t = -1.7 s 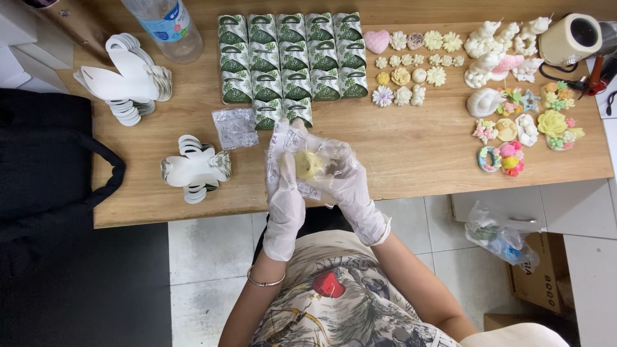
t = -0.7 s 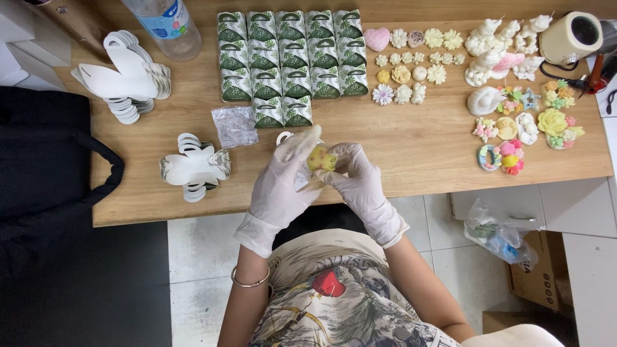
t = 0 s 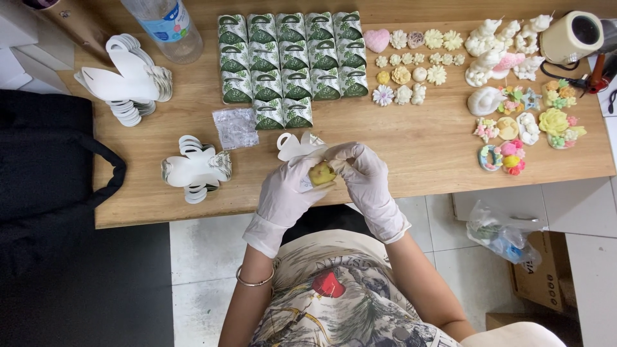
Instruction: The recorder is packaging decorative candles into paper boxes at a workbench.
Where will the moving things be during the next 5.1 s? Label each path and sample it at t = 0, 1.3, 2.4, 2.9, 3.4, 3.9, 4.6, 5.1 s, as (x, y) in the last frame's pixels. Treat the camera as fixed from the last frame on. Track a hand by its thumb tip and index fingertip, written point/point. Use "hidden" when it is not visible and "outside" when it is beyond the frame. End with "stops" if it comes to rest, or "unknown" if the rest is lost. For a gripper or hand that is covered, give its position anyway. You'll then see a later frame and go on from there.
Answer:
yellow flower candle: (322, 173) (317, 167) (325, 158) (316, 153) (319, 153) (319, 158) (336, 155) (325, 158)
printed clear plastic bag: (305, 181) (300, 176) (307, 171) (295, 169) (296, 171) (300, 173) stops
left hand: (332, 185)/(321, 156) (331, 178)/(311, 159) (331, 173)/(312, 151) (318, 162)/(305, 145) (318, 161)/(307, 146) (323, 173)/(307, 144) (334, 181)/(309, 134) (333, 176)/(318, 142)
right hand: (332, 163)/(336, 160) (350, 146)/(342, 133) (343, 147)/(319, 146) (339, 152)/(319, 153) (332, 158)/(320, 164) (335, 159)/(322, 168) (349, 146)/(334, 145) (347, 150)/(333, 139)

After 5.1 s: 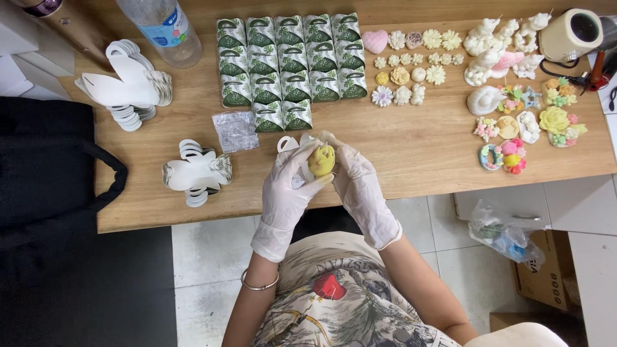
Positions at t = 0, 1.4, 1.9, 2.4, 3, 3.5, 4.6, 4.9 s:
yellow flower candle: (321, 160) (330, 161) (329, 168) (369, 150) (429, 90) stops
printed clear plastic bag: (298, 178) (308, 182) (311, 179) (303, 171) (286, 194) (297, 191) (339, 155) (328, 170)
left hand: (330, 178)/(313, 144) (325, 178)/(322, 151) (336, 180)/(326, 153) (322, 177)/(310, 147) (291, 171)/(285, 162) (300, 174)/(290, 156) (259, 147)/(267, 143) (311, 159)/(309, 159)
right hand: (343, 151)/(329, 141) (331, 169)/(324, 141) (343, 154)/(316, 134) (367, 155)/(369, 139) (423, 92)/(434, 83) (421, 102)/(445, 88) (362, 128)/(359, 135) (352, 140)/(350, 147)

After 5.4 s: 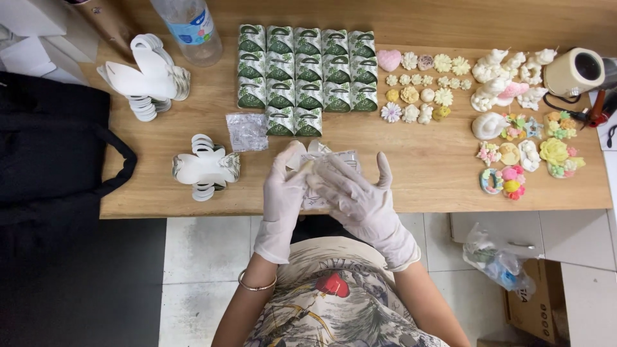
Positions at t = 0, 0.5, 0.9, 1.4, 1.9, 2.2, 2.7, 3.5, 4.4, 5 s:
printed clear plastic bag: (326, 179) (316, 215) (266, 143) (256, 131) (248, 119) stops
leaf-print paper box: (308, 152) (308, 152) (308, 152) (308, 152) (311, 159) (311, 155) (246, 202) (212, 141) (208, 153) (219, 151)
leaf-print paper box: (308, 121) (308, 121) (308, 121) (308, 121) (308, 121) (308, 121) (308, 121) (308, 121) (308, 121) (317, 111)
small stack of unfolded paper boxes: (205, 168) (205, 168) (205, 168) (205, 168) (205, 168) (205, 168) (205, 168) (196, 166) (208, 169) (219, 156)
left hand: (310, 166)/(297, 144) (296, 209)/(305, 194) (244, 132)/(249, 125) (239, 109)/(236, 103) (299, 144)/(290, 135) (302, 163)/(295, 145) (234, 189)/(239, 179) (190, 162)/(165, 144) (202, 163)/(178, 145) (221, 162)/(191, 148)
right hand: (324, 212)/(313, 175) (342, 210)/(334, 208) (340, 177)/(340, 163) (358, 184)/(357, 175) (323, 179)/(324, 168) (325, 183)/(324, 176) (254, 197)/(252, 160) (220, 124)/(215, 125) (219, 143)/(221, 140) (317, 127)/(317, 95)

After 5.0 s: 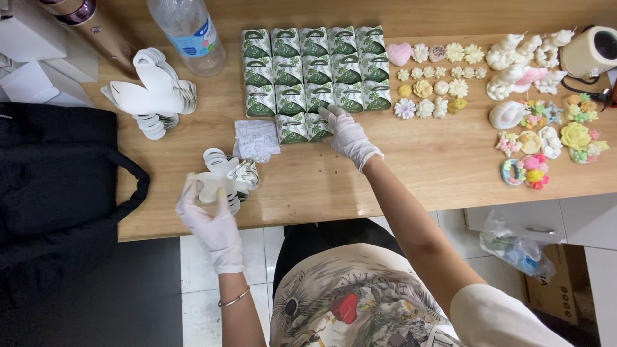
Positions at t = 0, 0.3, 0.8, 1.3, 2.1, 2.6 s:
leaf-print paper box: (321, 126) (327, 153) (327, 171) (325, 171) (339, 181) (331, 184)
left hand: (228, 190)/(196, 179) (298, 186)/(283, 165) (338, 192)/(309, 150) (336, 186)/(313, 151) (334, 180)/(323, 157) (330, 180)/(328, 175)
right hand: (322, 142)/(320, 109) (321, 166)/(341, 138) (323, 178)/(330, 144) (328, 171)/(327, 154) (352, 174)/(348, 165) (323, 187)/(326, 167)

